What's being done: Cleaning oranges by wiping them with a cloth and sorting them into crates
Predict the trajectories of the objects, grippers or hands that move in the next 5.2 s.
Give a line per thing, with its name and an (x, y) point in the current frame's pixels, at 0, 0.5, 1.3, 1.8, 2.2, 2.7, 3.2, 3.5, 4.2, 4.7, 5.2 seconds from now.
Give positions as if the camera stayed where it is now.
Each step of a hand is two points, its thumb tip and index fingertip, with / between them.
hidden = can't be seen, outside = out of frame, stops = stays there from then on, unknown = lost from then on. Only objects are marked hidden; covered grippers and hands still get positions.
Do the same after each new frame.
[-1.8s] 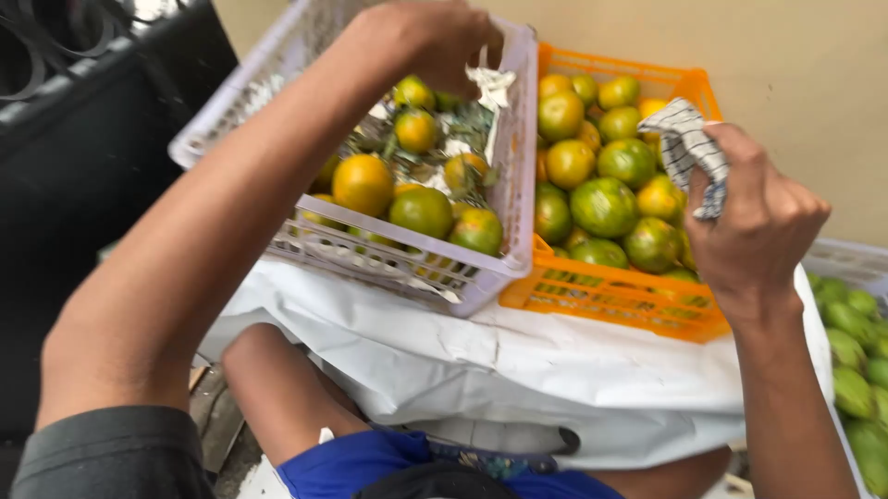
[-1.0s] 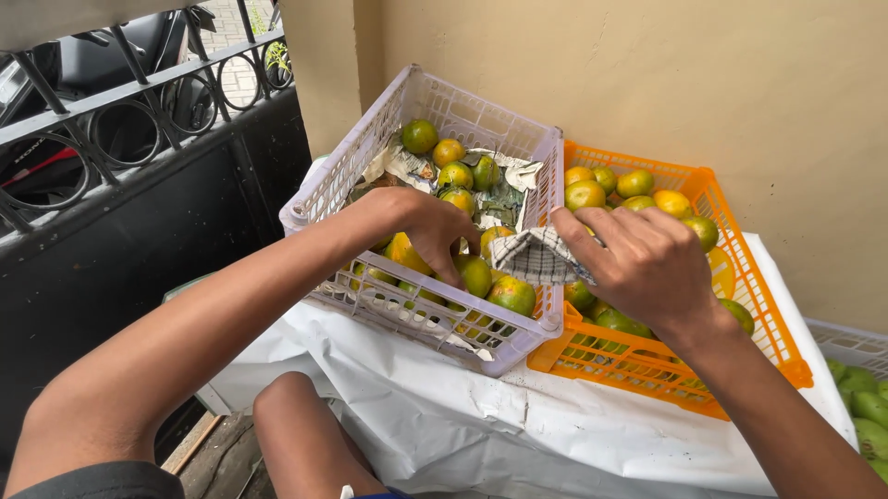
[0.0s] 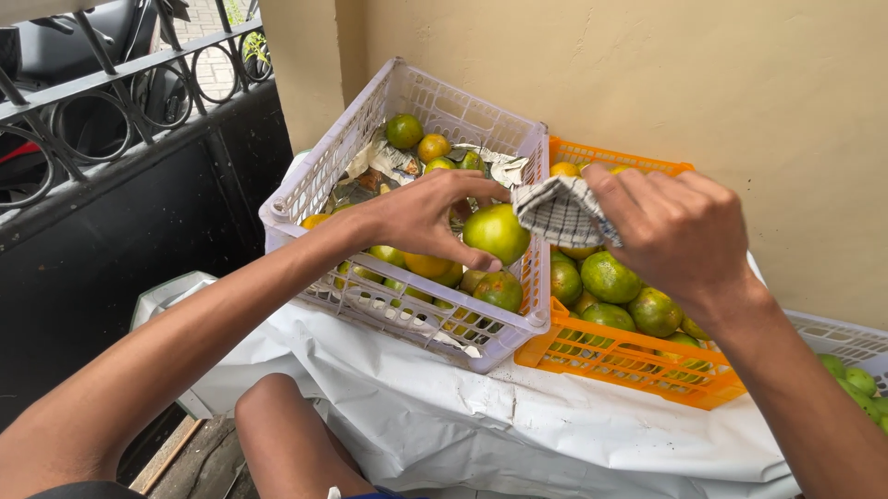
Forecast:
green-yellow orange: (495, 234) (535, 216) (580, 260) (584, 278) (588, 288) (589, 292) (550, 283) (534, 439) (529, 467) (520, 438) (517, 432)
checkered cloth: (566, 212) (658, 162) (644, 266) (649, 270) (651, 279) (654, 283) (585, 272) (541, 394) (538, 433) (550, 431) (536, 437)
left hand: (490, 265)/(503, 208) (519, 187)/(561, 211) (549, 245)/(575, 277) (556, 265)/(582, 284) (562, 279)/(585, 301) (560, 279)/(585, 305) (555, 322)/(559, 254) (545, 489)/(530, 387) outside/(529, 446) (539, 494)/(511, 399) (523, 488)/(503, 401)
right hand: (619, 181)/(599, 164) (718, 136)/(721, 127) (681, 316)/(646, 247) (647, 313)/(641, 262) (658, 325)/(646, 273) (666, 324)/(649, 278) (594, 387)/(597, 286) (557, 480)/(546, 396) outside/(533, 440) outside/(562, 447) outside/(548, 443)

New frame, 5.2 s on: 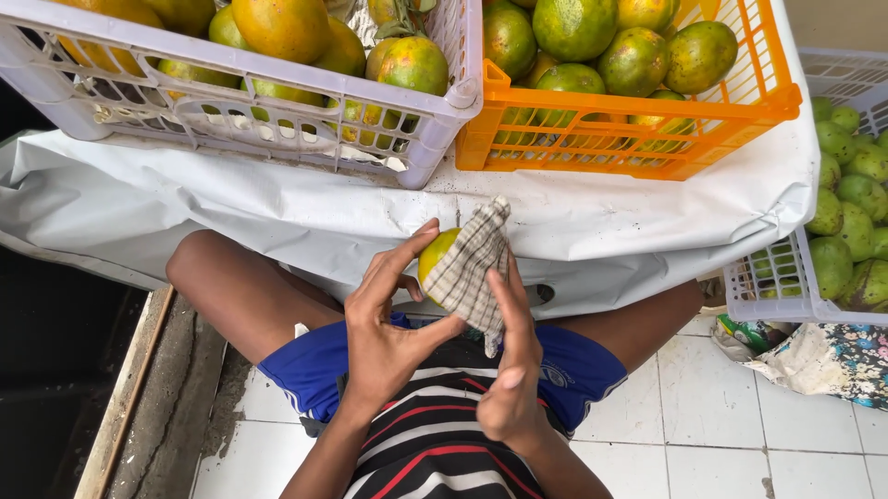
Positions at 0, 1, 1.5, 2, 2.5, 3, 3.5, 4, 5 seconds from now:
green-yellow orange: (451, 268) (491, 310) (499, 336) (471, 300) (457, 277) hidden hidden hidden (479, 322)
checkered cloth: (473, 270) (506, 253) (508, 304) (480, 280) (468, 279) (451, 286) (452, 280) (437, 268) (502, 273)
left hand: (465, 322)/(433, 232) (501, 360)/(475, 252) (497, 378)/(488, 299) (480, 343)/(460, 267) (470, 328)/(443, 245) (454, 323)/(435, 250) (461, 337)/(443, 270) (439, 321)/(417, 242) (489, 366)/(472, 291)
right hand: (516, 363)/(491, 273) (555, 328)/(540, 235) (568, 362)/(529, 282) (498, 372)/(476, 289) (472, 373)/(467, 294) (443, 379)/(447, 295) (447, 365)/(459, 282) (418, 361)/(450, 287) (540, 328)/(535, 279)

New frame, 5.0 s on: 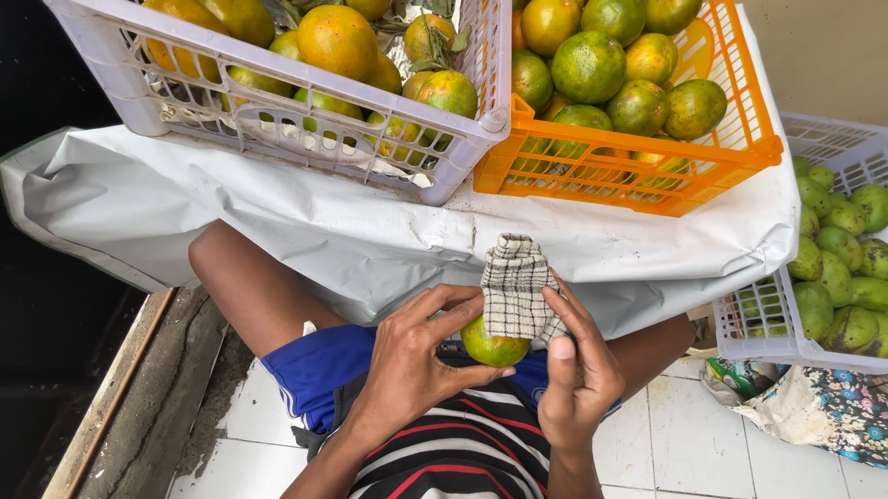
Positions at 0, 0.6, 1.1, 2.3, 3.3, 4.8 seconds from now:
green-yellow orange: (495, 334) (502, 341) (504, 348) (498, 330) (485, 314) (482, 311)
checkered cloth: (519, 290) (529, 298) (552, 287) (579, 300) (542, 315) (549, 314)
left hand: (503, 376)/(490, 305) (507, 384)/(499, 309) (509, 389)/(509, 310) (507, 376)/(503, 290) (482, 350)/(500, 284) (487, 351)/(484, 276)
right hand: (553, 341)/(549, 296) (545, 325)/(562, 311) (566, 313)/(583, 302) (587, 320)/(611, 304) (519, 339)/(522, 320) (552, 331)/(558, 330)

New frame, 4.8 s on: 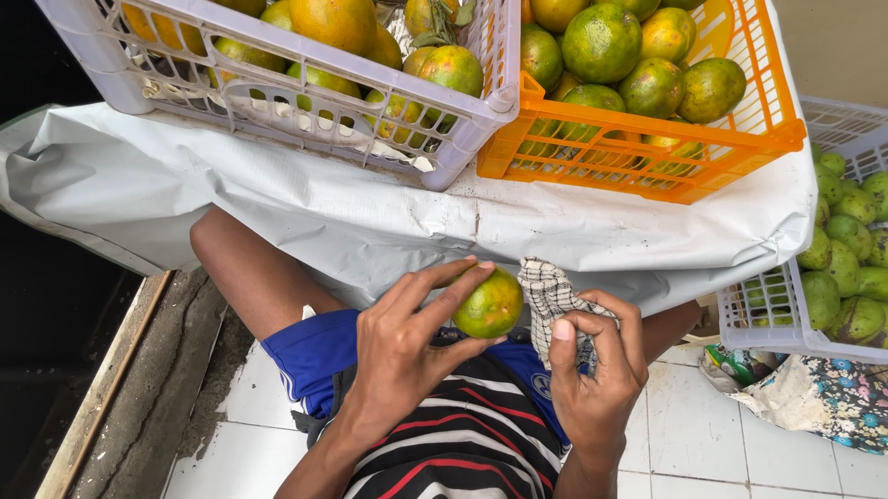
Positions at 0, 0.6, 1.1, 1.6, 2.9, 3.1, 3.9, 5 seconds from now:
green-yellow orange: (487, 302) (466, 295) (486, 303) (485, 304) (482, 290) (479, 306) (516, 346) (473, 290)
checkered cloth: (555, 306) (578, 299) (547, 292) (566, 282) (508, 308) (498, 300) (527, 298) (505, 284)
left hand: (491, 343)/(490, 267) (486, 349)/(462, 254) (505, 356)/(484, 266) (504, 356)/(484, 266) (503, 331)/(470, 252) (486, 344)/(480, 270) (518, 399)/(515, 301) (490, 336)/(461, 253)
right hand: (558, 323)/(565, 323) (567, 321)/(582, 294) (577, 312)/(590, 293) (563, 303)/(605, 230) (509, 361)/(507, 290) (474, 375)/(503, 285) (584, 375)/(540, 294) (507, 395)/(517, 297)

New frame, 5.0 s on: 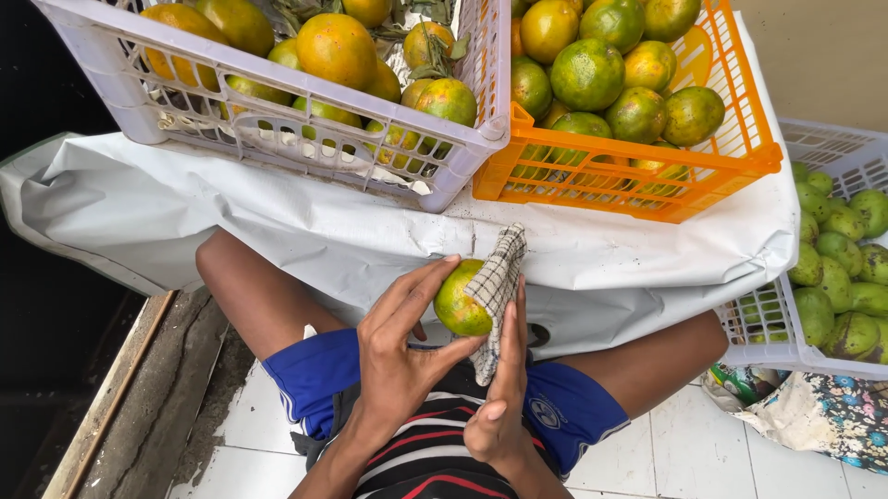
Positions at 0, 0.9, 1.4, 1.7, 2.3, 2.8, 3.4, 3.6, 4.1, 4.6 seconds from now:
green-yellow orange: (468, 298) (506, 353) (508, 354) (508, 351) (510, 342) (469, 300) (467, 290) (500, 350) (498, 339) (485, 304)
checkered cloth: (498, 291) (497, 291) (500, 292) (499, 290) (499, 282) (482, 286) (488, 293) (494, 302) (511, 310) (512, 282)
left hand: (484, 342)/(455, 262) (500, 392)/(498, 318) (500, 387)/(504, 325) (499, 387)/(505, 320) (499, 381)/(502, 316) (476, 344)/(460, 264) (479, 346)/(461, 259) (496, 394)/(490, 315) (501, 388)/(495, 295) (492, 350)/(472, 269)
right hand: (501, 398)/(509, 304) (505, 378)/(530, 302) (521, 379)/(531, 301) (529, 370)/(530, 299) (539, 346)/(524, 290) (463, 379)/(481, 305) (493, 388)/(495, 307) (555, 368)/(497, 303) (522, 378)/(521, 313) (485, 344)/(527, 293)

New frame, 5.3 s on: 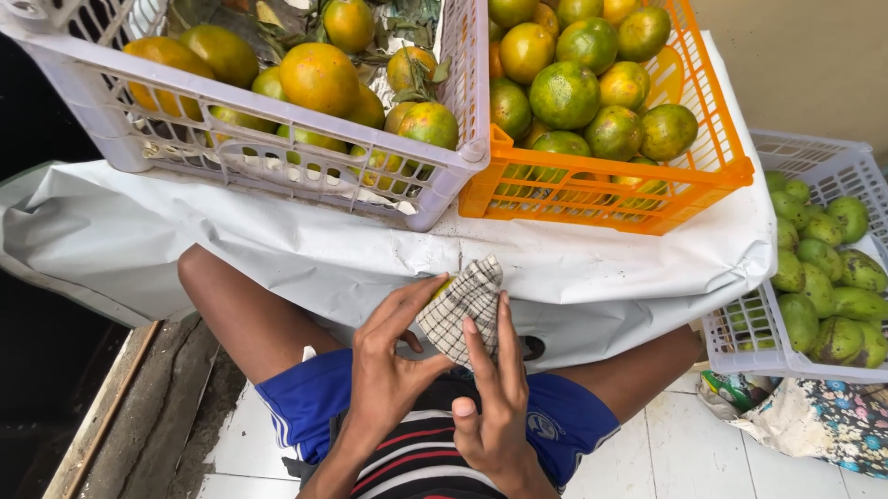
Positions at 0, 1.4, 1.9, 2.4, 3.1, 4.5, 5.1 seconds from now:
green-yellow orange: (455, 308) (471, 315) (473, 309) (488, 350) (488, 349) (496, 344) (499, 352)
checkered cloth: (463, 310) (482, 320) (503, 312) (486, 292) (506, 307) (487, 295) (487, 296)
left hand: (464, 362)/(444, 279) (475, 372)/(469, 284) (486, 353)/(458, 275) (487, 402)/(483, 310) (488, 400)/(487, 306) (494, 393)/(489, 306) (489, 384)/(497, 325)
right hand: (467, 393)/(464, 321) (486, 401)/(480, 323) (500, 396)/(511, 318) (544, 367)/(512, 303) (539, 372)/(529, 307) (504, 372)/(512, 300) (507, 386)/(523, 300)

